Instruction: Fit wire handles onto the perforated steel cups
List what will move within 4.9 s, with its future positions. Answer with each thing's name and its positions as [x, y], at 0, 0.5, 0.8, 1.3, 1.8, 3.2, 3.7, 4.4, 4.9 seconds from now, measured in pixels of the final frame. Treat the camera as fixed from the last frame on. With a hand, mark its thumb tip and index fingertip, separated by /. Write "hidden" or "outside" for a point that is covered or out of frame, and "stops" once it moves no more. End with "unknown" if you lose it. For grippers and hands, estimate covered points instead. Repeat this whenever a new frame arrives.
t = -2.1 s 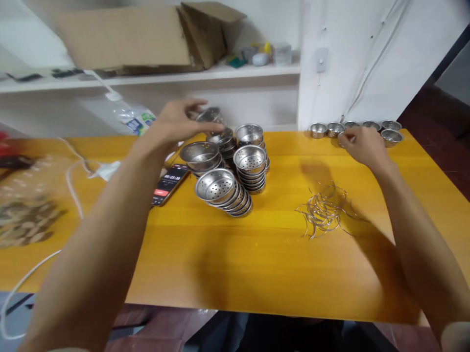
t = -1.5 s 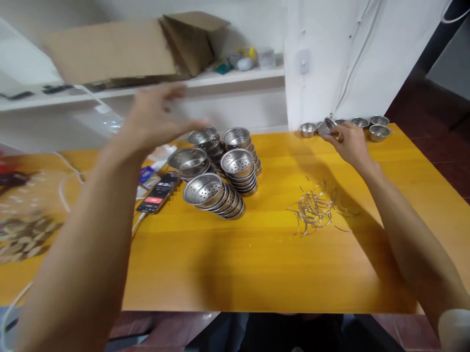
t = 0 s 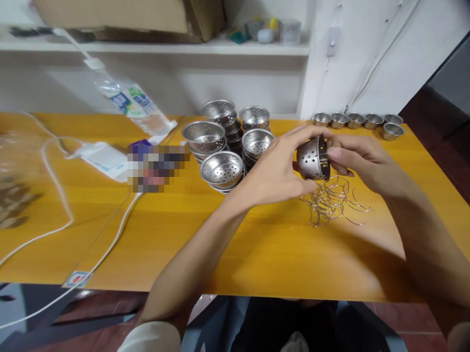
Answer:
perforated steel cup: [313, 158] [266, 90] [257, 106] stops
perforated steel cup: [322, 119] [322, 119] [322, 119] [323, 125] [339, 145] [261, 135] [263, 139] [260, 138] [266, 143]
stack of perforated steel cups: [257, 149] [257, 149] [257, 149] [257, 149] [257, 149] [257, 149] [264, 156] [263, 156] [268, 157]
left hand: [316, 180]/[335, 140] [280, 121]/[262, 104] [270, 125]/[251, 113] [261, 123]/[248, 110] [323, 166]/[347, 125] [278, 146]/[264, 115] [276, 159]/[261, 124] [277, 155]/[267, 124] [276, 161]/[269, 124]
right hand: [324, 152]/[342, 171] [337, 155]/[349, 169] [329, 155]/[334, 163] [320, 126]/[320, 128] [317, 159]/[330, 155] [317, 181]/[327, 189] [249, 175]/[259, 150] [253, 176]/[261, 154] [250, 179]/[260, 156]

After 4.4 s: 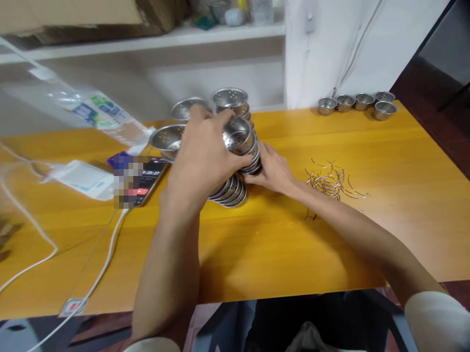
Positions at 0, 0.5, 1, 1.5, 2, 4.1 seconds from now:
perforated steel cup: [384, 110] [384, 110] [382, 111] [369, 97] [320, 168] hidden
left hand: [262, 152]/[246, 119] [262, 158]/[248, 118] [280, 129]/[286, 90] [326, 174]/[330, 133] [313, 181]/[337, 129] unknown
right hand: [242, 176]/[248, 152] [239, 180]/[247, 154] [376, 124]/[380, 114] [359, 127]/[374, 120] [324, 197]/[320, 205] [313, 123]/[319, 123]

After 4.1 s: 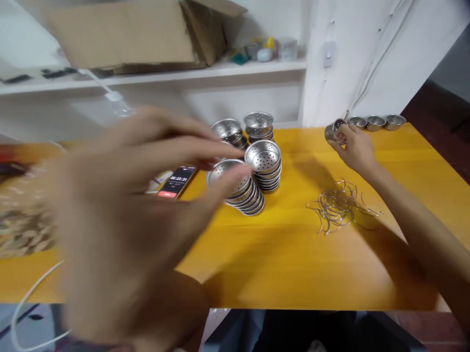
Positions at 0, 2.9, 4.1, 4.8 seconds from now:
perforated steel cup: [358, 123] [302, 144] hidden hidden
perforated steel cup: [375, 123] [375, 123] [367, 124] [310, 163]
right hand: [329, 141]/[333, 141] [434, 122]/[399, 162] [361, 130]/[360, 133] [322, 169]/[333, 177]

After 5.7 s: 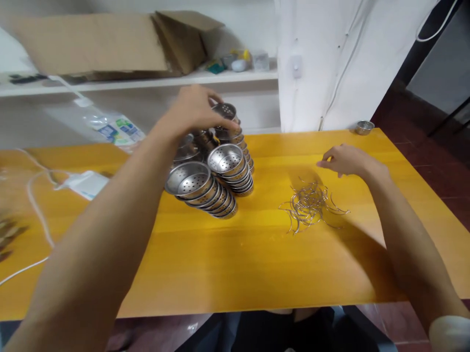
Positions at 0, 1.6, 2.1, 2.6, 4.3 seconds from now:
perforated steel cup: [364, 127] [290, 168] [234, 143] [224, 153] [246, 122]
left hand: [237, 131]/[222, 106] [284, 175]/[300, 146] [250, 158]/[233, 117] [246, 162]/[218, 138] [185, 188]/[123, 130]

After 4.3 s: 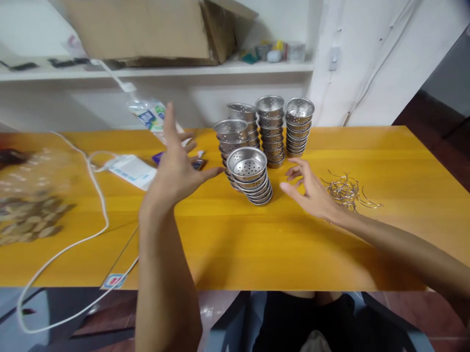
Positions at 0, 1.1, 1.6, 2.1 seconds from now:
stack of perforated steel cups: [250, 176] [326, 141] [321, 130] [321, 129]
stack of perforated steel cups: [231, 142] hidden hidden [221, 129]
right hand: [281, 185]/[287, 160] [313, 161]/[328, 142] [307, 148]/[323, 129] [326, 125]/[352, 91]

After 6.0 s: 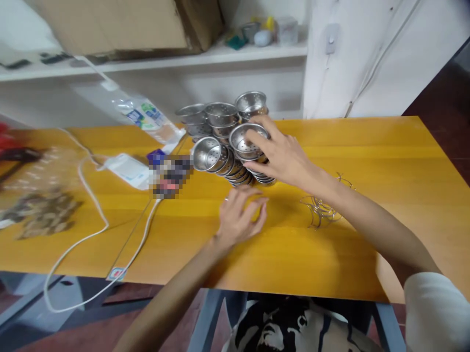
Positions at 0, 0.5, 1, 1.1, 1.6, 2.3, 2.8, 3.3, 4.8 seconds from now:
perforated steel cup: [248, 140] [242, 143] [283, 201] [287, 201] [285, 197] [284, 197] [288, 203] [292, 212] [294, 216]
curved wire handle: hidden hidden hidden hidden hidden hidden [315, 187] [295, 211] [295, 215]
left hand: [266, 203]/[269, 198] [276, 202]/[285, 197] [297, 226]/[280, 183] [298, 215]/[287, 186] [295, 211]/[282, 179] [295, 212]/[283, 181] [297, 219]/[289, 186] [302, 229]/[299, 199] [299, 237]/[294, 199]
right hand: [243, 161]/[237, 138] [232, 160]/[242, 150] [283, 213]/[286, 193] [293, 207]/[295, 186] [308, 196]/[307, 197] [309, 196]/[307, 197] [317, 192]/[310, 193] [306, 203]/[298, 205] [305, 202]/[296, 208]

